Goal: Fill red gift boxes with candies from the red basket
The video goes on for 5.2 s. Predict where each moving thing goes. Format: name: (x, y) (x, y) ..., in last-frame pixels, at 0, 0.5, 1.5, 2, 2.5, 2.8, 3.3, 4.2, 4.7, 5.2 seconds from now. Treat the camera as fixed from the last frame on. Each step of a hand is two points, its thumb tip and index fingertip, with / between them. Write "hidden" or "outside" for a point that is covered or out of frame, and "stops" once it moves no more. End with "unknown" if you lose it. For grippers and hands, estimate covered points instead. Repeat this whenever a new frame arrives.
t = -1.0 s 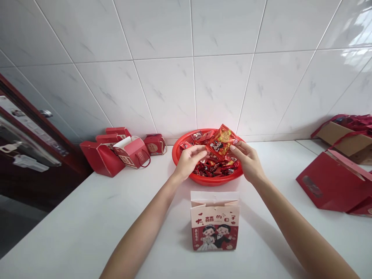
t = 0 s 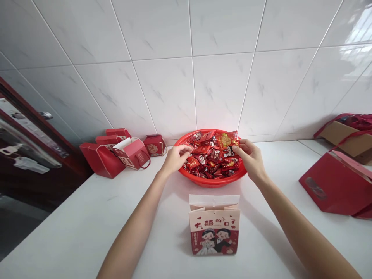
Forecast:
handful of red-wrapped candies: (227, 141) (225, 143) (218, 152) (222, 152) (228, 145) (225, 148) (227, 148) (225, 147) (226, 145) (222, 152)
left hand: (190, 153)/(193, 152) (193, 169)/(196, 164) (215, 153)/(211, 150) (214, 152)/(210, 153) (195, 158)/(198, 154) (201, 171)/(199, 170) (202, 154)/(200, 159) (209, 153)/(205, 150) (204, 146)/(200, 137) (210, 149)/(209, 144)
right hand: (231, 145)/(232, 144) (228, 148)/(229, 147) (221, 151)/(222, 145) (219, 153)/(223, 148) (227, 148)/(232, 142) (224, 151)/(228, 144) (226, 150)/(229, 144) (227, 149)/(226, 142) (227, 148)/(229, 142) (221, 154)/(222, 146)

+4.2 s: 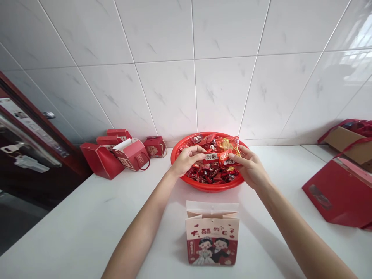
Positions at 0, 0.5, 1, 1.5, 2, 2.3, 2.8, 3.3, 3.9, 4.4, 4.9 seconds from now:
handful of red-wrapped candies: (226, 151) (226, 149) (222, 156) (226, 153) (223, 155) (223, 155) (223, 155) (224, 155) (221, 157) (224, 157) (228, 154)
left hand: (209, 157)/(204, 154) (204, 150)/(200, 140) (210, 153)/(209, 147) (191, 144)/(191, 144) (185, 171)/(188, 170) (190, 173)/(192, 173) (199, 159)/(202, 162) (205, 158)/(201, 156) (208, 154)/(206, 147) (213, 158)/(210, 154) (218, 158)/(219, 146)
right hand: (227, 153)/(227, 146) (227, 152)/(230, 146) (221, 158)/(222, 150) (227, 152)/(227, 147) (224, 154)/(226, 149) (223, 154)/(225, 151) (225, 153)/(226, 149) (225, 153)/(227, 149) (222, 156)/(223, 151) (223, 157)/(224, 152) (225, 155)/(228, 150)

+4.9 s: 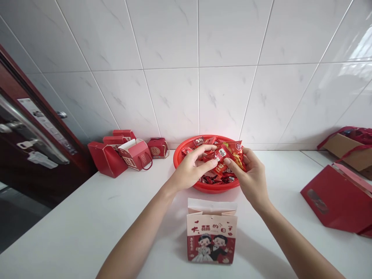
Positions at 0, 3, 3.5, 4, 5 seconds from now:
gift box with cartoon wedding couple: (212, 235) (217, 244) (217, 242) (219, 237) (220, 256)
handful of red-wrapped candies: (228, 156) (219, 237) (217, 241) outside (212, 190)
right hand: (225, 156)/(229, 152) (227, 242)/(223, 252) (226, 239)/(228, 252) (229, 235)/(219, 247) (216, 206)/(215, 188)

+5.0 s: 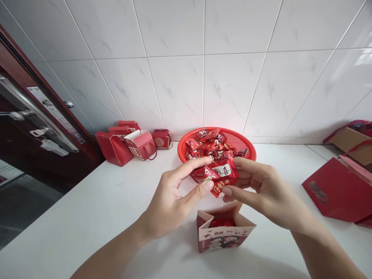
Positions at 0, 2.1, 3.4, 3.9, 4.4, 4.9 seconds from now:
gift box with cartoon wedding couple: (223, 232) (223, 232) (225, 239) (218, 241) (216, 237) (216, 237)
handful of red-wrapped candies: (216, 175) (224, 229) (227, 234) (215, 238) (204, 226) (207, 209)
left hand: (211, 181)/(212, 159) (216, 231)/(231, 219) unknown
right hand: (220, 189)/(219, 174) (227, 207)/(230, 221) (243, 230)/(248, 242) (222, 247)/(229, 257) (222, 221)/(214, 228) (220, 206)/(225, 220)

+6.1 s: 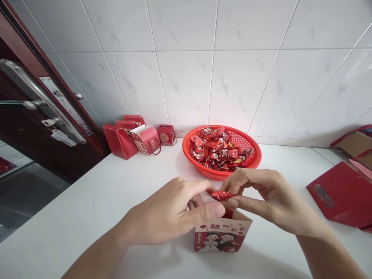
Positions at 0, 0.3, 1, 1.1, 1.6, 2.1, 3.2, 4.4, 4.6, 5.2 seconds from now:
gift box with cartoon wedding couple: (221, 232) (221, 232) (224, 221) (225, 205) (224, 200) (222, 197) (215, 188) stops
handful of red-wrapped candies: (221, 196) (220, 199) (232, 181) (233, 177) (239, 193) (222, 193) hidden hidden hidden hidden
left hand: (224, 208)/(212, 210) (222, 203)/(203, 214) (207, 199)/(207, 213) (208, 194)/(210, 206) (196, 223)/(207, 231) (201, 212)/(219, 217) (201, 177)/(211, 159) (200, 171)/(210, 168) (202, 174)/(209, 168) (203, 170)/(205, 171)
right hand: (229, 198)/(234, 203) (232, 202)/(233, 206) (236, 182)/(230, 176) (238, 179)/(233, 176) (245, 195)/(231, 197) (235, 195)/(242, 213) (230, 187)/(239, 172) (225, 178)/(227, 181) (227, 173)/(225, 181) (224, 173)/(226, 176)

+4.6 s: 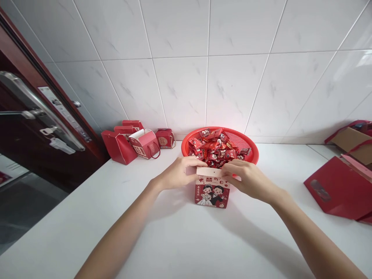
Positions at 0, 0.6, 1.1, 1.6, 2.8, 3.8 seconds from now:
gift box with cartoon wedding couple: (212, 189) (212, 188) (217, 194) (225, 194) (314, 186) (331, 198)
left hand: (202, 175)/(208, 169) (203, 171)/(205, 172) (205, 172)/(206, 172) (208, 170)/(209, 173) (206, 172)/(206, 175) (202, 161)/(196, 171)
right hand: (226, 172)/(224, 180) (223, 173)/(224, 176) (223, 168)/(228, 176) (231, 171)/(238, 178) (327, 174)/(325, 176) (280, 184)/(286, 193)

